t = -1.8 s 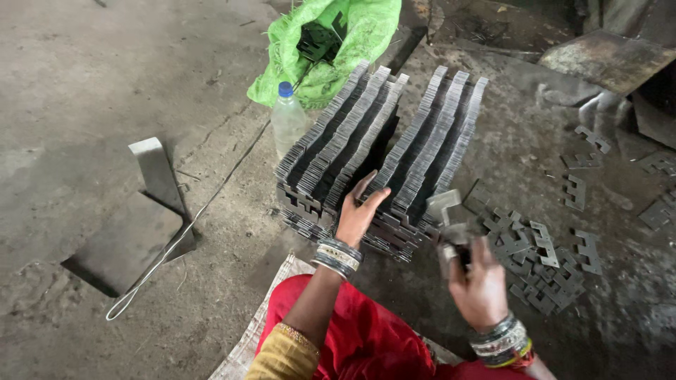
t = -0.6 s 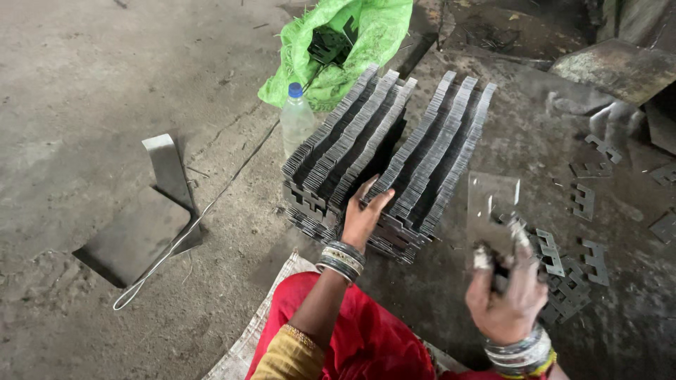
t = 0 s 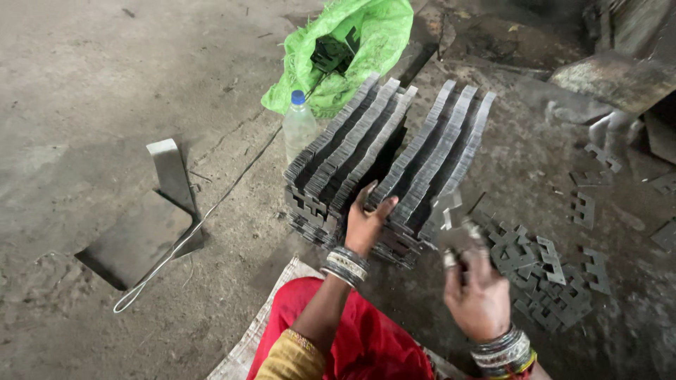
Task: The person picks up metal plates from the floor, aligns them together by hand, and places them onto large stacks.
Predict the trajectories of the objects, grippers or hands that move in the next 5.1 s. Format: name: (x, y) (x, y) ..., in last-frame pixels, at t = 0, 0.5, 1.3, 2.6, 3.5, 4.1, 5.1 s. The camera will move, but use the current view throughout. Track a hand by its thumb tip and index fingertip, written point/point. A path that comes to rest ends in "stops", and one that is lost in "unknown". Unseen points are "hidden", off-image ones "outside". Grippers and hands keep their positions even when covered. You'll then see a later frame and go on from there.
E-shaped metal plate bunch: (454, 225) (473, 234) (423, 205) (450, 241) (479, 212) (429, 215) (443, 213)
left hand: (393, 196)/(379, 179) (391, 198)/(379, 182) (370, 191)/(373, 186) (368, 194)/(370, 188) (368, 193)/(370, 185) (368, 192)/(370, 184) (373, 188)/(374, 187)
right hand: (452, 256)/(471, 226) (458, 264)/(482, 235) (420, 247)/(437, 214) (451, 265)/(462, 249) (471, 257)/(500, 231) (436, 250)/(447, 227) (448, 247)/(461, 221)

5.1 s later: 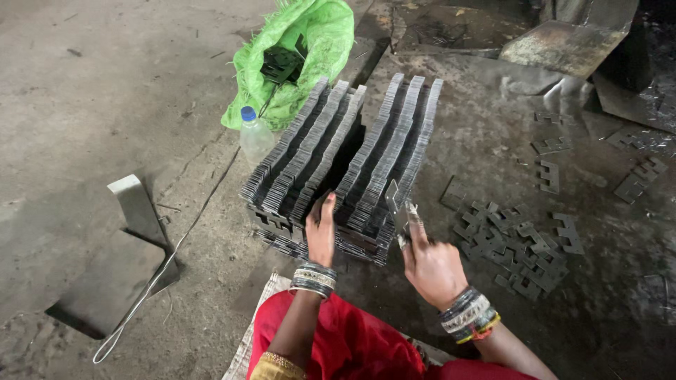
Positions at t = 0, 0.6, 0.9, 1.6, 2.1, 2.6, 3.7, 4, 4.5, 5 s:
E-shaped metal plate bunch: (398, 209) (406, 209) (407, 220) (401, 229) (447, 221) (452, 289) (457, 288) (460, 291) (464, 292) (466, 293)
left hand: (331, 196)/(334, 195) (336, 194)/(337, 193) (333, 196)/(334, 194) (333, 195)/(331, 196) (336, 197)/(327, 192) (480, 272)/(448, 281) (496, 278)/(469, 282) (445, 305)/(429, 304) (424, 314)/(411, 308) (423, 310)/(412, 298)
right hand: (408, 242)/(416, 214) (416, 255)/(427, 222) (418, 263)/(426, 234) (419, 272)/(423, 244) (452, 262)/(461, 243) (470, 326)/(469, 293) (470, 322)/(475, 296) (470, 320)/(478, 298) (479, 325)/(485, 299) (482, 325)/(487, 303)

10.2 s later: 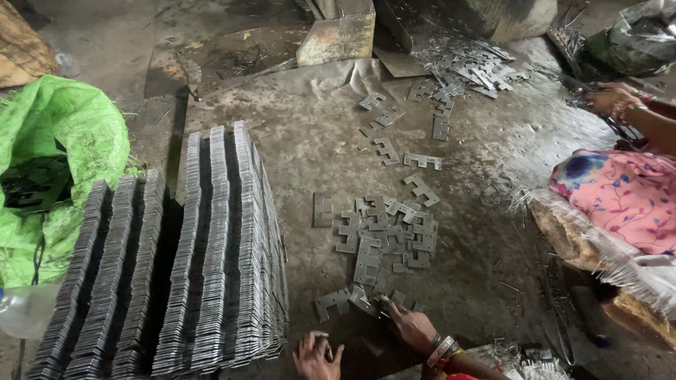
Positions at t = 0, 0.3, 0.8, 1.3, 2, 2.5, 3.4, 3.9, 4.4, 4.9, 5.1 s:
left hand: (339, 351)/(328, 355) (338, 350)/(329, 346) (337, 346)/(327, 354) (334, 346)/(325, 343) (337, 349)/(323, 356) (335, 346)/(325, 343) (336, 349)/(324, 350) (334, 348)/(323, 346) (342, 349)/(331, 346) (329, 286)/(333, 290) (356, 312)/(351, 311)

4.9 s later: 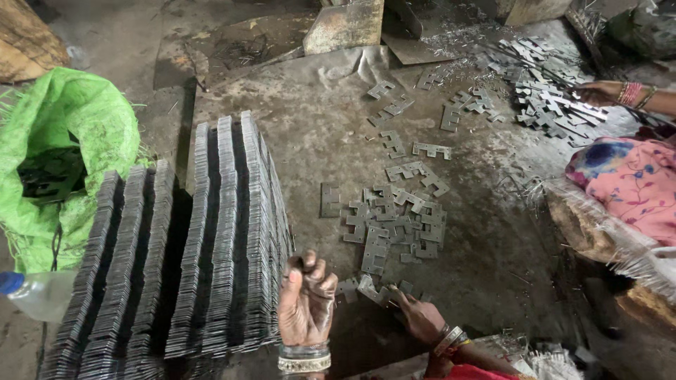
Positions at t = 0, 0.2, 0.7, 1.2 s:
left hand: (340, 276)/(343, 280) (367, 302)/(362, 300) (378, 347)/(373, 347) (356, 356)/(349, 346)

